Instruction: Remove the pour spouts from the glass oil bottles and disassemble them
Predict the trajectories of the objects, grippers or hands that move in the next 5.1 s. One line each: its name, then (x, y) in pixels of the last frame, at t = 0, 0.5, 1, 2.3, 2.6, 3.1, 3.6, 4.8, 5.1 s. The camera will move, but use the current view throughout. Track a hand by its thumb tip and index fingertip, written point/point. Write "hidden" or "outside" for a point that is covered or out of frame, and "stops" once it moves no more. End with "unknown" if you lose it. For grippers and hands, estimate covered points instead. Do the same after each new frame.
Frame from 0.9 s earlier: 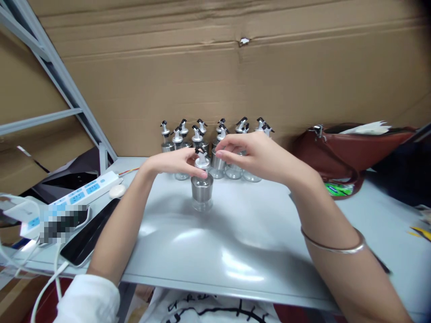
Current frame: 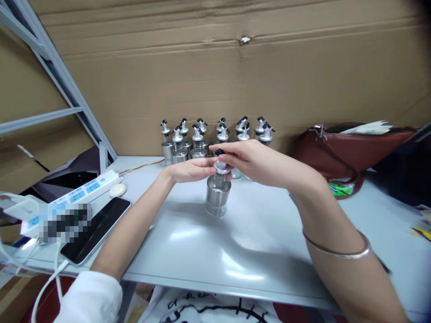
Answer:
glass oil bottle with steel sleeve: (217, 196) (214, 193) (211, 193) (210, 203) (211, 203) (213, 202) (160, 158) (164, 162) (164, 162)
silver pour spout: (220, 164) (217, 161) (216, 162) (219, 166) (218, 163) (233, 147) (258, 129) (247, 134) (245, 135)
round black stopper: hidden hidden hidden hidden hidden (235, 150) (260, 131) (249, 136) (247, 137)
left hand: (218, 170)/(230, 172) (213, 166)/(224, 171) (209, 164)/(222, 172) (212, 179)/(223, 182) (209, 179)/(226, 179) (216, 187)/(228, 180) (166, 139)/(163, 132) (166, 144)/(163, 139) (166, 145)/(160, 138)
right hand: (221, 156)/(209, 158) (205, 151)/(211, 159) (207, 150)/(213, 160) (206, 139)/(218, 162) (204, 135)/(214, 159) (225, 116)/(231, 144) (249, 100)/(261, 131) (243, 120)/(253, 135) (240, 119)/(250, 136)

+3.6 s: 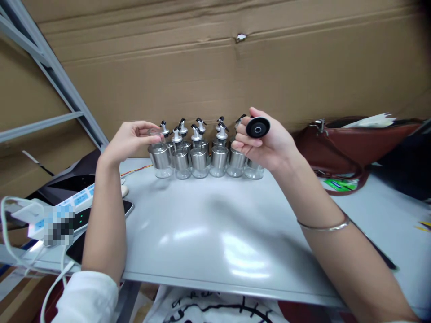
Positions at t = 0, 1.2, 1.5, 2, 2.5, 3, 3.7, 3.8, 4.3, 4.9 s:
silver pour spout: (257, 127) (247, 132) (245, 134) (242, 136) (238, 139) (221, 154) (212, 176) (211, 179) (205, 192) (210, 199)
round black stopper: (258, 128) (247, 134) (245, 135) (243, 138) (239, 141) (220, 158) hidden hidden hidden hidden
left hand: (165, 140)/(162, 133) (166, 145)/(163, 140) (166, 145)/(160, 139) (167, 147)/(158, 145) (167, 146)/(160, 140) (180, 146)/(176, 144) (220, 198)/(225, 171) (219, 201)/(218, 168) (216, 205)/(210, 179) (215, 205)/(213, 203)
right hand: (246, 98)/(259, 129) (241, 118)/(251, 132) (238, 117)/(248, 134) (236, 120)/(246, 135) (232, 124)/(240, 136) (215, 142)/(219, 151) (194, 180)/(200, 184) (201, 180)/(203, 189) (206, 198)/(200, 187) (219, 201)/(211, 194)

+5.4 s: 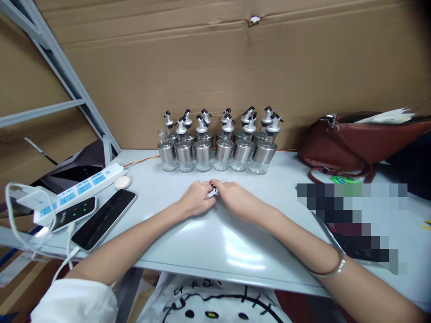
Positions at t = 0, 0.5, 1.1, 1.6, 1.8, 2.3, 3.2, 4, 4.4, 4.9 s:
silver pour spout: (213, 191) (214, 192) (217, 196) (216, 193) (216, 193) (217, 193) (216, 192) (217, 201) (214, 192) (213, 184)
small black spout cap: hidden hidden hidden (232, 179) (234, 180) (232, 208) stops
round black stopper: hidden hidden hidden hidden hidden hidden hidden (209, 201) (210, 188) (208, 184)
left hand: (212, 198)/(210, 200) (219, 196)/(214, 191) (219, 201)/(217, 197) (222, 197)/(217, 193) (221, 196)/(216, 193) (222, 197)/(217, 193) (218, 201)/(213, 191) (217, 215)/(205, 200) (213, 194)/(205, 194) (212, 170)/(202, 188)
right hand: (223, 194)/(211, 185) (227, 187)/(225, 184) (219, 190)/(222, 200) (233, 179)/(228, 182) (237, 183)/(231, 185) (239, 208)/(233, 211) (221, 185)/(227, 197) (217, 201)/(225, 212) (214, 193)/(221, 203) (215, 187)/(215, 193)

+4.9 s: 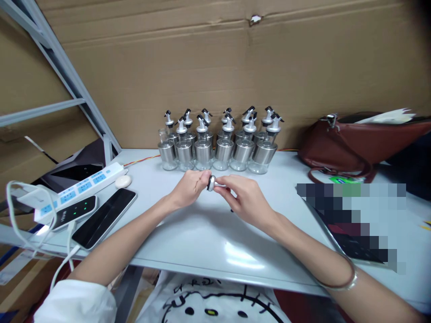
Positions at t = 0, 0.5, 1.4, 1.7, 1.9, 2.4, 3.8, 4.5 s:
glass oil bottle with steel sleeve: (185, 154) (185, 154) (185, 154) (185, 154) (185, 154) (185, 154) (184, 148) (237, 223)
silver pour spout: (213, 183) (214, 184) (220, 179) (222, 172) (223, 170) (200, 207) (196, 205) (196, 205)
silver pour spout with black lever: (181, 127) (181, 127) (181, 127) (181, 127) (181, 127) (181, 127) (176, 116) (239, 185)
round black stopper: (208, 183) (209, 184) (211, 174) (201, 173) (198, 177) (195, 180) stops
left hand: (212, 169)/(202, 187) (215, 170)/(203, 190) (213, 176)/(209, 174) (202, 169)/(198, 174) (200, 179)/(198, 179) (199, 182)/(196, 180) (184, 122)/(171, 117) (242, 205)/(234, 176)
right hand: (215, 187)/(215, 192) (220, 184)/(218, 189) (221, 173)/(224, 189) (229, 174)/(221, 176) (233, 171)/(221, 167) (210, 204)/(209, 209) (209, 201)/(202, 193) (252, 196)/(232, 162)

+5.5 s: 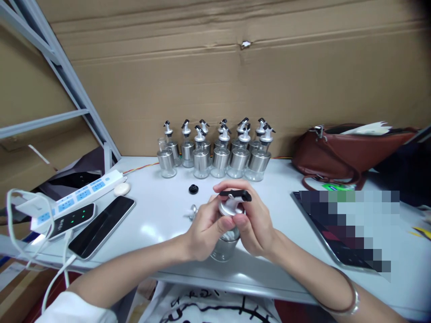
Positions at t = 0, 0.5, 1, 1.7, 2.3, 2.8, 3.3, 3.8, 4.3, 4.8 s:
glass oil bottle with steel sleeve: (225, 241) (223, 239) (224, 233) (184, 165) (188, 162) (186, 163) stops
silver pour spout with black lever: (232, 204) (230, 196) (238, 177) (238, 174) (238, 176) (234, 178) (233, 178) (219, 200) stops
left hand: (233, 215)/(241, 206) (230, 212)/(241, 208) (229, 209)/(238, 212) (188, 137)/(188, 141) (187, 138)/(188, 142) (187, 139)/(183, 137) (185, 145)/(178, 137) (217, 201)/(216, 186) (218, 209)/(216, 189) (214, 198)/(218, 189)
right hand: (240, 219)/(217, 198) (232, 191)/(217, 196) (242, 165)/(227, 175) (238, 165)/(234, 170) (237, 166)/(229, 173) (234, 168)/(225, 176) (234, 167)/(225, 175) (215, 197)/(217, 205) (212, 201)/(214, 203) (213, 194)/(215, 204)

